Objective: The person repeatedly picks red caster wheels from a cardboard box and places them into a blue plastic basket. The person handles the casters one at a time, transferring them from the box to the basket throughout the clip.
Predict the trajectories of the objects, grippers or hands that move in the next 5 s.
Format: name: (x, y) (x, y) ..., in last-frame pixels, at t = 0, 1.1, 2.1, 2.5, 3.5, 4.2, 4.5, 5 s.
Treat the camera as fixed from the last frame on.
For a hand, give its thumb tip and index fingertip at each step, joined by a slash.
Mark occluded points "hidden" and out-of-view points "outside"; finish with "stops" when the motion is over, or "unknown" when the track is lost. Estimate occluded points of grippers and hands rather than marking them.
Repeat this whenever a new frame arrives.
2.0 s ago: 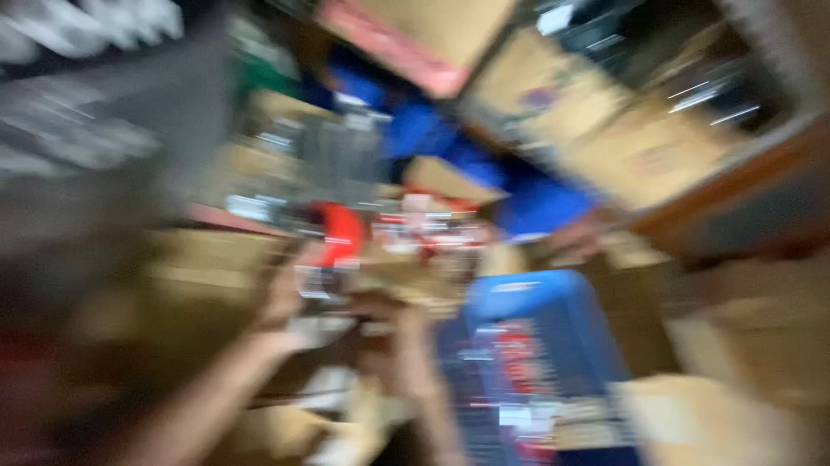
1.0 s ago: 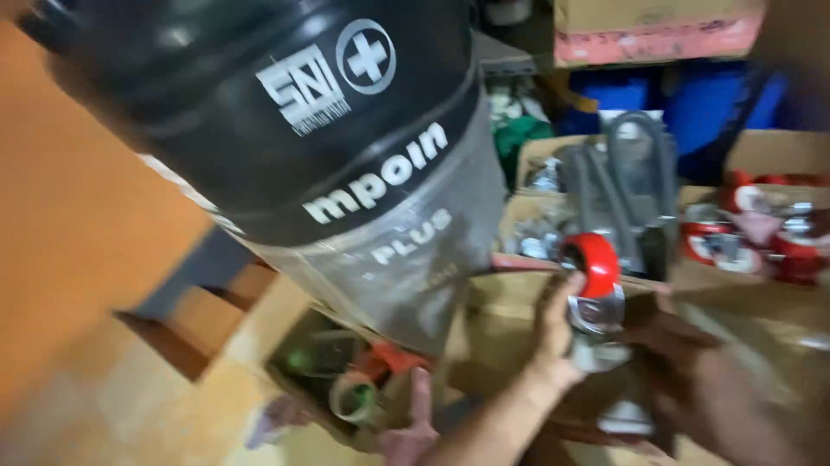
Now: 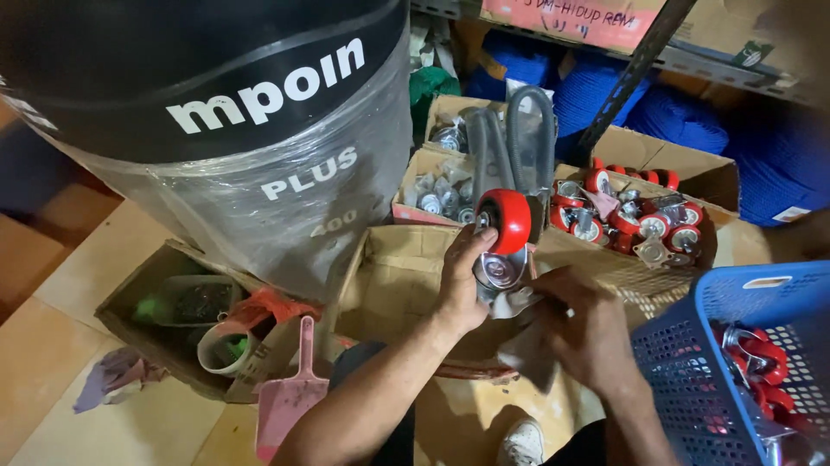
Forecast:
red caster wheel: (502, 241) (517, 244) (512, 239) (514, 241) (536, 254) (535, 272) (535, 273) (542, 275)
grey wiping cloth: (527, 337) (532, 352) (505, 334) (508, 335) (535, 320) (550, 322) (553, 321) (568, 325)
left hand: (488, 239)/(496, 227) (503, 240)/(508, 229) (496, 236)/(504, 228) (500, 236)/(507, 228) (524, 254)/(532, 249) (517, 252)/(536, 251) (514, 253)/(535, 254) (517, 259)/(535, 270)
right hand: (547, 313)/(532, 289) (565, 318)/(553, 288) (538, 325)/(519, 301) (533, 329)/(515, 306) (567, 299)/(564, 264) (585, 290)/(581, 268) (580, 298)/(574, 273) (606, 286)/(602, 259)

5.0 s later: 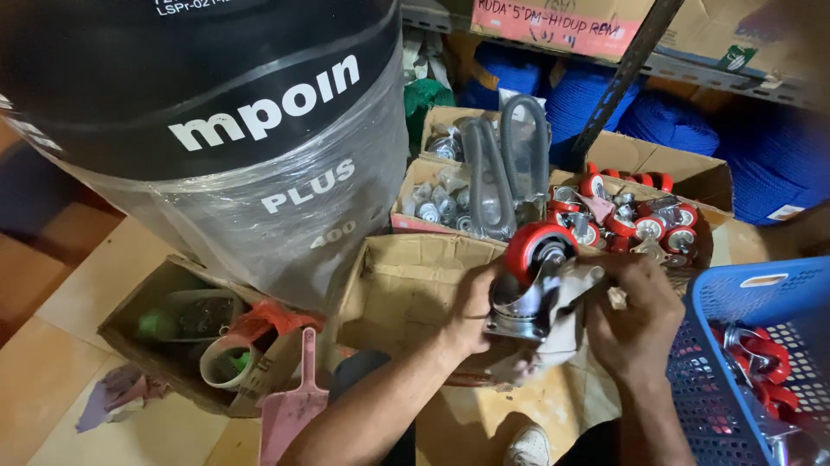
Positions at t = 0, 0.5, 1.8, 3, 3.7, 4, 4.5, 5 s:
red caster wheel: (532, 278) (533, 279) (527, 273) (501, 244) (472, 274) (454, 278) stops
grey wiping cloth: (558, 326) (552, 339) (520, 320) (525, 256) (493, 295) (504, 284) (757, 375) (732, 406)
left hand: (507, 263)/(525, 274) (503, 268)/(525, 270) (503, 258)/(521, 254) (485, 230)/(490, 215) (470, 250)/(463, 245) (449, 241)/(446, 239) (748, 374)/(753, 383) outside/(823, 463)
right hand: (593, 288)/(589, 262) (584, 297)/(577, 267) (543, 304)/(532, 290) (529, 209)/(528, 213) (467, 251)/(471, 241) (501, 240)/(498, 234) (797, 360)/(796, 345) outside

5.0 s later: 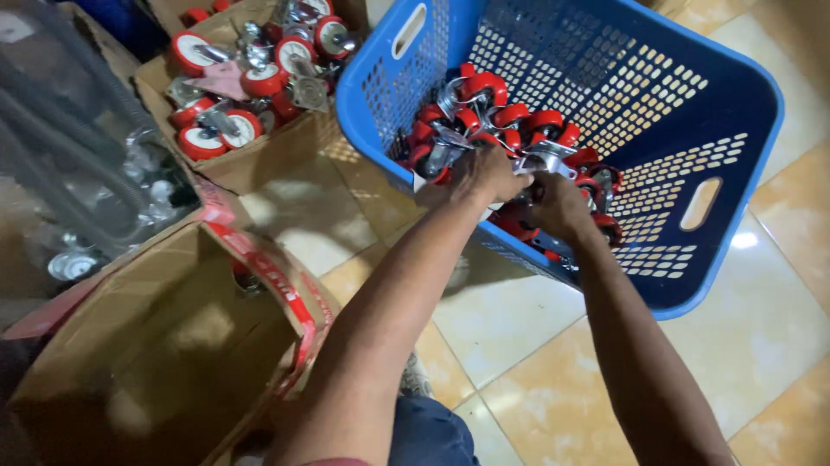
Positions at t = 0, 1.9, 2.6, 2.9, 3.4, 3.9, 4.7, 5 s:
grey wiping cloth: (434, 192) (181, 350) (436, 177) (459, 165) (414, 155) (297, 252) (137, 384) (151, 322)
red caster wheel: (542, 166) (167, 299) (209, 280) stops
red caster wheel: hidden hidden hidden (534, 159) (504, 137) (131, 281) (172, 313) (176, 329)
left hand: (525, 180)/(505, 165) (136, 315)/(112, 310) (523, 155)/(527, 114) (516, 147)/(525, 126) (475, 131)/(483, 121) (73, 306)/(60, 287) (108, 373)/(89, 364) (120, 288)/(112, 261)
right hand: (522, 215)/(525, 194) (97, 340)/(90, 333) (537, 169)/(559, 131) (529, 175)/(543, 150) (490, 148)/(505, 125) (117, 286)/(122, 263) (156, 333)/(137, 317) (137, 281)/(132, 265)

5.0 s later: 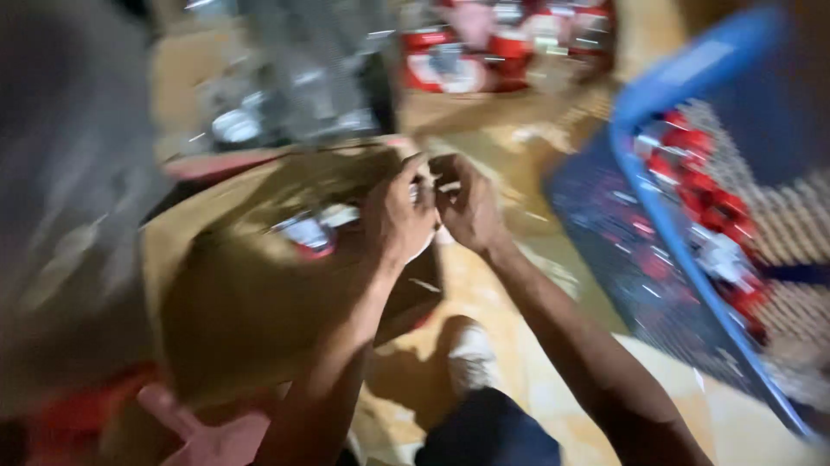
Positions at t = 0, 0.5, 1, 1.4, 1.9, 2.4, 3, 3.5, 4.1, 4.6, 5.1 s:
grey wiping cloth: (425, 239) (721, 244) (684, 231) (724, 251) (554, 207) (249, 289) (321, 254) (531, 268) (722, 281) (581, 294) (412, 309)
red caster wheel: hidden hidden (747, 272) (804, 268) (595, 116) (272, 219) (245, 243) stops
red caster wheel: hidden hidden hidden hidden hidden hidden hidden hidden (742, 308) outside (444, 186)
left hand: (422, 192)/(425, 160) (812, 279)/outside (757, 257)/(758, 254) (806, 272)/(815, 273) (570, 188)/(575, 166) (241, 267)/(232, 262) (321, 230)/(318, 207) (820, 283)/outside (771, 318)/(770, 318) outside (431, 267)/(451, 248)
right hand: (428, 191)/(429, 173) outside (771, 300)/(794, 274) (798, 302)/(827, 291) (596, 187)/(628, 158) (315, 225)/(313, 219) (323, 236)/(318, 221) outside (773, 336)/(783, 310) outside (458, 244)/(478, 182)

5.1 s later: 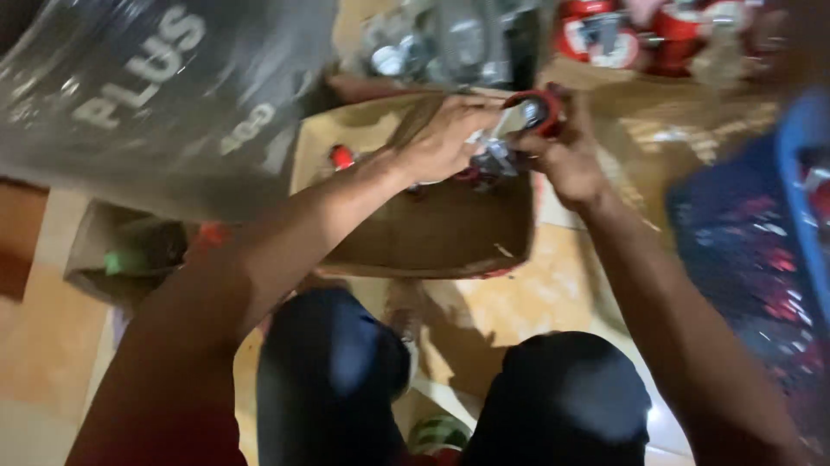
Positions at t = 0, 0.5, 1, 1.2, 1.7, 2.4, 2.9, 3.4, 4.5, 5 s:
grey wiping cloth: (462, 233) (298, 198) (485, 249) (581, 274) (790, 331) (587, 260) (415, 200) hidden (744, 255) (549, 251)
red caster wheel: (519, 127) (391, 179) (362, 202) stops
red caster wheel: hidden hidden hidden hidden outside outside (468, 174) (467, 251) stops
left hand: (485, 148)/(505, 130) (339, 183)/(343, 189) (519, 187)/(542, 161) (829, 298)/outside outside outside (469, 190)/(476, 153) (414, 181)/(452, 202) outside/(829, 272) (790, 193)/outside
right hand: (514, 144)/(546, 94) (357, 171)/(368, 149) (550, 171)/(562, 136) outside outside outside (492, 178)/(489, 156) (456, 185)/(451, 168) outside outside

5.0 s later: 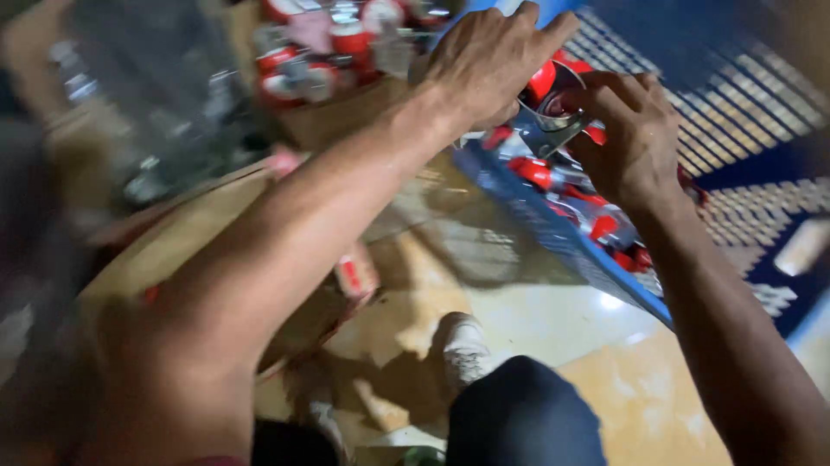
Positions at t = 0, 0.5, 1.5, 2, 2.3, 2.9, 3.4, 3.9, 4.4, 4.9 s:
grey wiping cloth: (368, 230) (77, 370) (317, 181) (486, 99) (491, 103) (115, 332) (243, 391) (257, 324) (568, 150) (539, 176)
red caster wheel: (551, 104) (107, 294) hidden hidden hidden (172, 363) (172, 363) hidden hidden hidden
red caster wheel: hidden hidden hidden (587, 127) (582, 124) (203, 230) (257, 320) hidden hidden hidden
left hand: (493, 83)/(553, 21) (84, 318)/(57, 303) (345, 130)/(349, 90) (549, 144)/(550, 117) (565, 140)/(569, 117) (188, 228)/(190, 199) (252, 324)/(251, 314) (298, 257)/(292, 246) (672, 160)/(681, 137) (629, 224)/(621, 211)
right hand: (562, 128)/(564, 102) (168, 280)/(112, 272) (420, 97)/(418, 63) (575, 143)/(598, 111) (610, 91)/(606, 110) (229, 182)/(226, 172) (216, 315)/(224, 305) (323, 259)/(297, 242) (684, 184)/(700, 158) (648, 214)/(651, 208)

